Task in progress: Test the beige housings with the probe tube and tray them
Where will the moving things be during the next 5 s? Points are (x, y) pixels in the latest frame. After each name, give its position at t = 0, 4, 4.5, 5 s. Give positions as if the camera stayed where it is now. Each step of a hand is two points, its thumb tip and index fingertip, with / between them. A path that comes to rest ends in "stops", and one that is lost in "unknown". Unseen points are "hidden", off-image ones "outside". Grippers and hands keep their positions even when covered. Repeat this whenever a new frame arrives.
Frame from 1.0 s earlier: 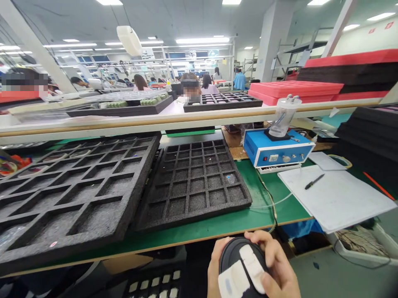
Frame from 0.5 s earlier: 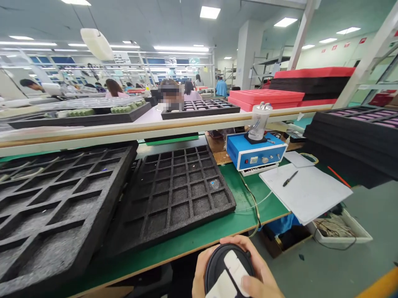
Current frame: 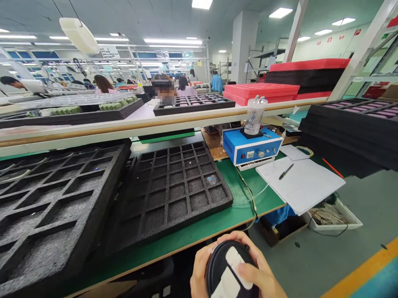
left hand: (229, 270)/(214, 246) (203, 228)/(204, 238) (137, 281)/(143, 287) (166, 216)/(172, 203)
right hand: (241, 266)/(227, 241) (288, 234)/(284, 248) (257, 187)/(254, 187) unknown

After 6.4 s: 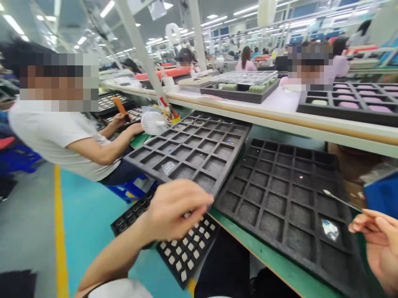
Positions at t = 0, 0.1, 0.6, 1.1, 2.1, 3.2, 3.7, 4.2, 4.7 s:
clear probe tube: (357, 211) (355, 207) (364, 226) (354, 222) (379, 251) (388, 249) (386, 260) (385, 258) (383, 256)
beige square housing: hidden hidden hidden (183, 119) (288, 191) (302, 198) (311, 197) (314, 202) (313, 202)
left hand: (203, 206)/(214, 203) (190, 180)/(198, 176) (180, 127)/(183, 126) (195, 111)/(188, 113) (293, 195)/(299, 189) (303, 193)/(308, 188) (311, 198)/(318, 192) (315, 203)/(322, 198) (316, 204)/(322, 198)

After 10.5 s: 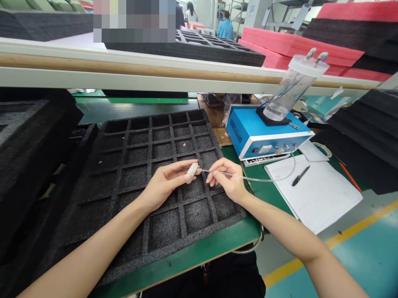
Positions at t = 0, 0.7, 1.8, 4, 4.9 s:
clear probe tube: (245, 178) (245, 178) (245, 178) (234, 176) (238, 176)
beige square housing: (192, 172) (192, 173) (192, 173) (68, 272) (68, 272)

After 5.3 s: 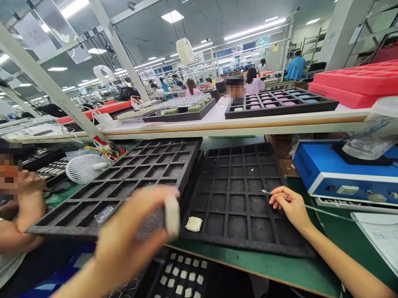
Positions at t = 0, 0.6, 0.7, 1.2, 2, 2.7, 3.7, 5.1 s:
beige square housing: (172, 217) (255, 187) (257, 189) stops
left hand: (174, 215)/(179, 188) (257, 191)/(257, 179) (257, 193)/(259, 181) (259, 195)/(262, 182) stops

